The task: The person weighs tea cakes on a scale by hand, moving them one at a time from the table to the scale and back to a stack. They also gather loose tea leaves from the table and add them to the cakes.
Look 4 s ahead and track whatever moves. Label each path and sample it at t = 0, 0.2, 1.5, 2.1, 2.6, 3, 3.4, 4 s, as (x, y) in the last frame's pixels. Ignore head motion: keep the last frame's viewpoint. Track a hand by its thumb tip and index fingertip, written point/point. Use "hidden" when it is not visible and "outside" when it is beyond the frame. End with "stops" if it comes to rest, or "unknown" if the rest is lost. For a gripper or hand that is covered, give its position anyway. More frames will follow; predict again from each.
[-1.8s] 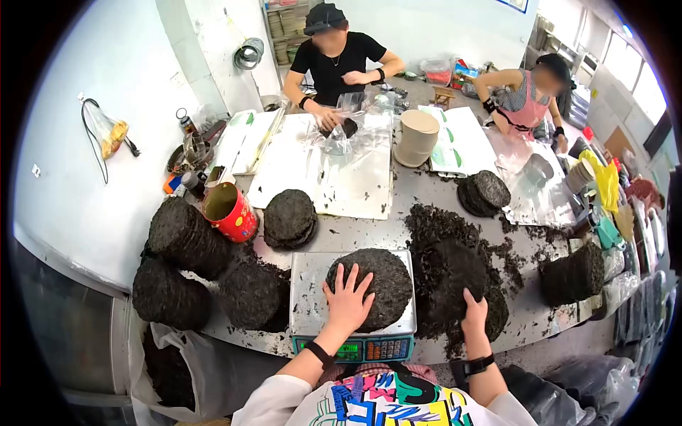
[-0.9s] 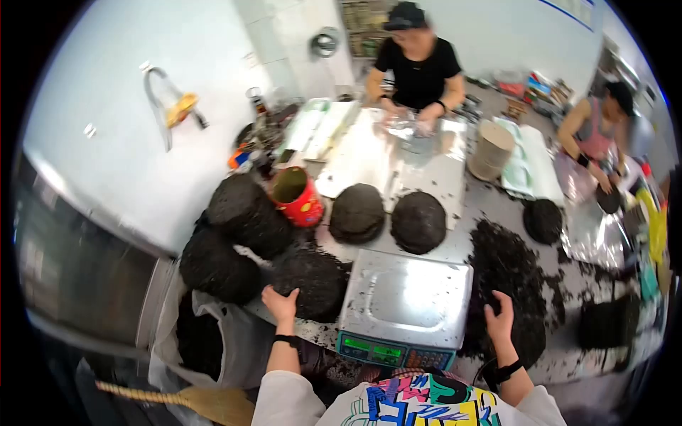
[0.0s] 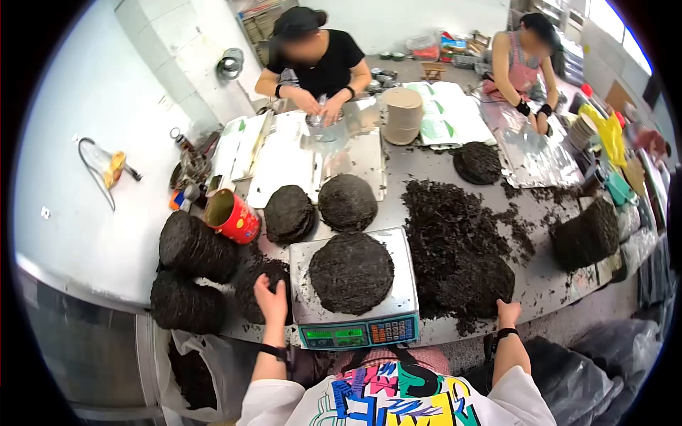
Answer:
round dark tea cake: (351, 273) (351, 273) (351, 273) (351, 273) (351, 273) (351, 273) (424, 266) (480, 164)
round dark tea cake: (482, 283) (485, 283) (439, 249) (488, 283) hidden hidden hidden hidden
left hand: (280, 285)/(261, 277) (272, 286)/(258, 277) (437, 306)/(418, 257) (298, 286)/(274, 272) (265, 308)/(258, 298) (279, 285)/(274, 274) (390, 274)/(374, 250) (259, 299)/(241, 303)
right hand: (499, 303)/(509, 305) (501, 302)/(516, 304) (465, 273)/(465, 258) (514, 292)/(521, 290) (455, 301)/(455, 281) (496, 261)/(505, 253) (448, 266)/(448, 261) (508, 260)/(512, 257)

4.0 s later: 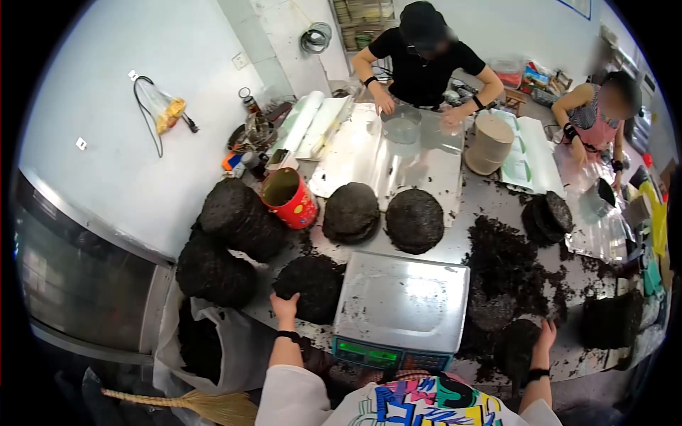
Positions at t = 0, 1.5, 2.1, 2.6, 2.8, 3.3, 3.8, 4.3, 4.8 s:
round dark tea cake: (309, 288) (414, 307) (414, 307) (429, 307) (431, 304) (504, 246) (506, 203) stops
round dark tea cake: hidden (311, 290) (311, 290) (311, 290) (311, 290) (311, 290) (310, 290) (373, 292) hidden
round dark tea cake: hidden (521, 347) (521, 347) (521, 347) (521, 347) (519, 346) (517, 345) (535, 329) (418, 309)
left hand: (298, 293)/(277, 291) (319, 327)/(325, 331) (353, 303)/(353, 295) (418, 309)/(397, 282) (420, 305)/(398, 282) (402, 273)/(394, 255) (300, 301)/(280, 298) (364, 332)/(370, 315) (339, 331)/(340, 336)
right hand: (544, 323)/(548, 321) (475, 345)/(487, 321) (472, 327)/(475, 313) (459, 305)/(462, 302) (478, 302)/(478, 299) (519, 262)/(516, 258) (534, 337)/(542, 337) (533, 347)/(540, 344) (461, 347)/(458, 334)

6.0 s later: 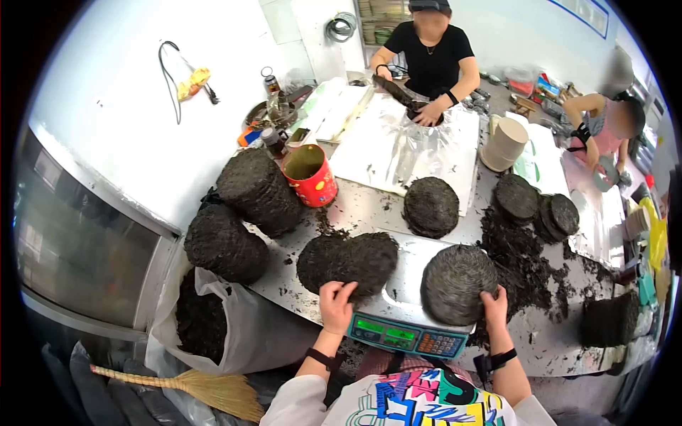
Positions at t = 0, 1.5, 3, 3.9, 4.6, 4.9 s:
round dark tea cake: (459, 284) (376, 205) stops
round dark tea cake: (321, 263) (321, 263) hidden (328, 261) (339, 253) (430, 286)
tall stack of tea cakes: (610, 321) (610, 321) (617, 315) (563, 335) (558, 341) (558, 341)
round dark tea cake: hidden hidden hidden hidden (584, 343) (565, 317)
left hand: (349, 297)/(353, 284) (403, 276)/(392, 258) (486, 291)/(475, 281) (332, 274)/(322, 266) (329, 278)/(326, 260) (424, 326)/(437, 317)
right hand: (482, 293)/(495, 284) (514, 294)/(526, 287) (631, 315)/(627, 321) (585, 334)/(589, 325) (586, 355)/(595, 357) (583, 337)/(588, 325)

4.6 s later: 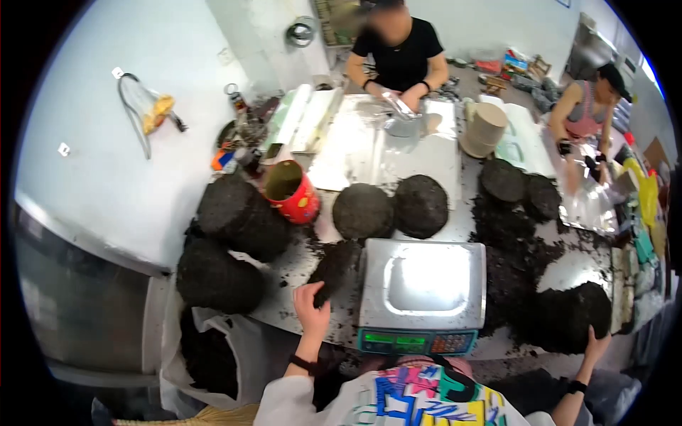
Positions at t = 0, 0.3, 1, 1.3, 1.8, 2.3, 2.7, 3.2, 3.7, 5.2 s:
round dark tea cake: (335, 271) (449, 292) hidden hidden hidden hidden hidden hidden hidden hidden
tall stack of tea cakes: (220, 277) (220, 277) (221, 278) (257, 289) (305, 282) stops
round dark tea cake: (591, 314) (570, 295) (442, 291) (442, 291) (442, 291) (482, 290) (452, 289) (448, 295) (441, 288) (567, 206)
round dark tea cake: hidden hidden hidden hidden (303, 281) (373, 279) hidden hidden hidden hidden
left hand: (329, 300)/(323, 284) (434, 331)/(446, 321) (201, 273)/(185, 267) (234, 291)/(222, 271) (294, 288)/(259, 262) (357, 299)/(354, 286) (412, 334)/(409, 336) (353, 297)/(358, 292) (430, 301)/(429, 274) (408, 273)/(395, 254)
right hand: (595, 326)/(605, 326) (591, 314)/(594, 302) (513, 315)/(516, 306) (498, 286)/(513, 278) (514, 287)/(529, 277) (505, 296)/(503, 287) (496, 299)/(493, 290) (494, 327)/(492, 320) (488, 298)/(484, 287) (495, 309)/(501, 297)

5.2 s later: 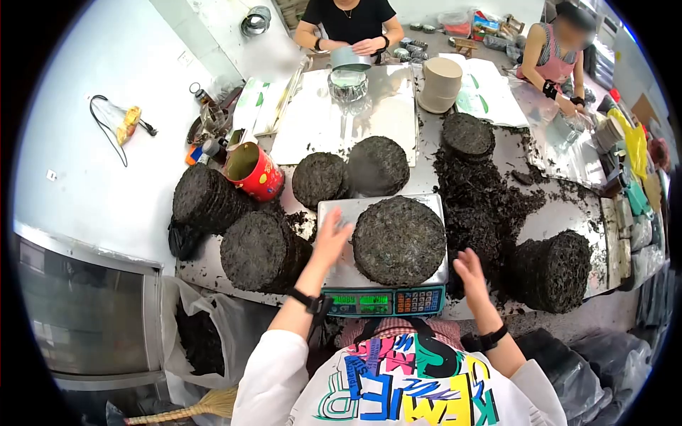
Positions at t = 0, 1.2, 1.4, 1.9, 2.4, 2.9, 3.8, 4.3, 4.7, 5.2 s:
round dark tea cake: (254, 250) (259, 250) (255, 247) (395, 242) hidden hidden hidden hidden hidden hidden
round dark tea cake: (565, 272) (567, 272) (573, 263) (469, 228) (399, 240) (401, 241) (414, 237) (512, 144) stops
round dark tea cake: hidden hidden hidden (261, 252) (261, 252) (261, 252) (261, 252) (261, 252) (263, 251) (249, 244)
left hand: (352, 229)/(341, 212) (241, 255)/(220, 259) (232, 253)/(213, 251) (358, 239)/(346, 234) (288, 270)/(293, 260) (382, 240)/(356, 219) (408, 232)/(402, 211) (290, 240)/(279, 226) (248, 259)/(238, 265) (232, 258)/(228, 261)
right hand: (457, 261)/(467, 249) (575, 289)/(584, 294) (581, 279)/(590, 280) (492, 263)/(493, 250) (472, 285)/(474, 278) (445, 241)/(439, 230) (483, 244)/(490, 233) (518, 163)/(508, 171) (553, 250)/(560, 237) (590, 271)/(601, 274)

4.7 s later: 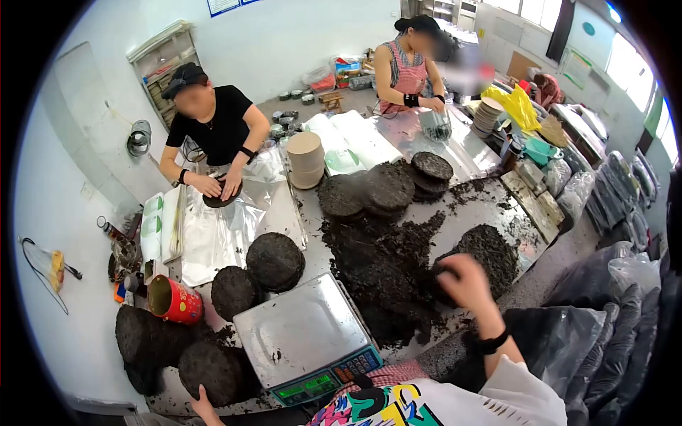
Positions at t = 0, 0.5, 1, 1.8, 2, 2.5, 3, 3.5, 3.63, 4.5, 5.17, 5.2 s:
round dark tea cake: (209, 372) (190, 373) (306, 336) hidden hidden hidden hidden hidden hidden hidden hidden hidden
round dark tea cake: (488, 259) (491, 254) (360, 287) (301, 334) (301, 334) (301, 334) (301, 334) (301, 334) (301, 334) (326, 321) (206, 307) (206, 307)
left hand: (199, 383)/(194, 389) (184, 387)/(184, 389) (246, 355)/(231, 350) (253, 374)/(247, 366) (267, 368)/(264, 360) (250, 375)/(252, 368) (250, 369)/(251, 361) (251, 376)/(250, 370) (251, 380)/(249, 374) (298, 324)/(281, 315) (185, 301)/(178, 299) (183, 304)/(177, 300)
right hand: (448, 276)/(450, 261) (509, 258)/(523, 251) (395, 306)/(397, 294) (397, 283)/(402, 277) (383, 286)/(382, 278) (398, 328)/(402, 309) (383, 311)/(382, 285) (397, 306)/(410, 288) (397, 312)/(416, 291) (349, 314)/(366, 291) (297, 363)/(291, 354) (298, 368)/(291, 359)

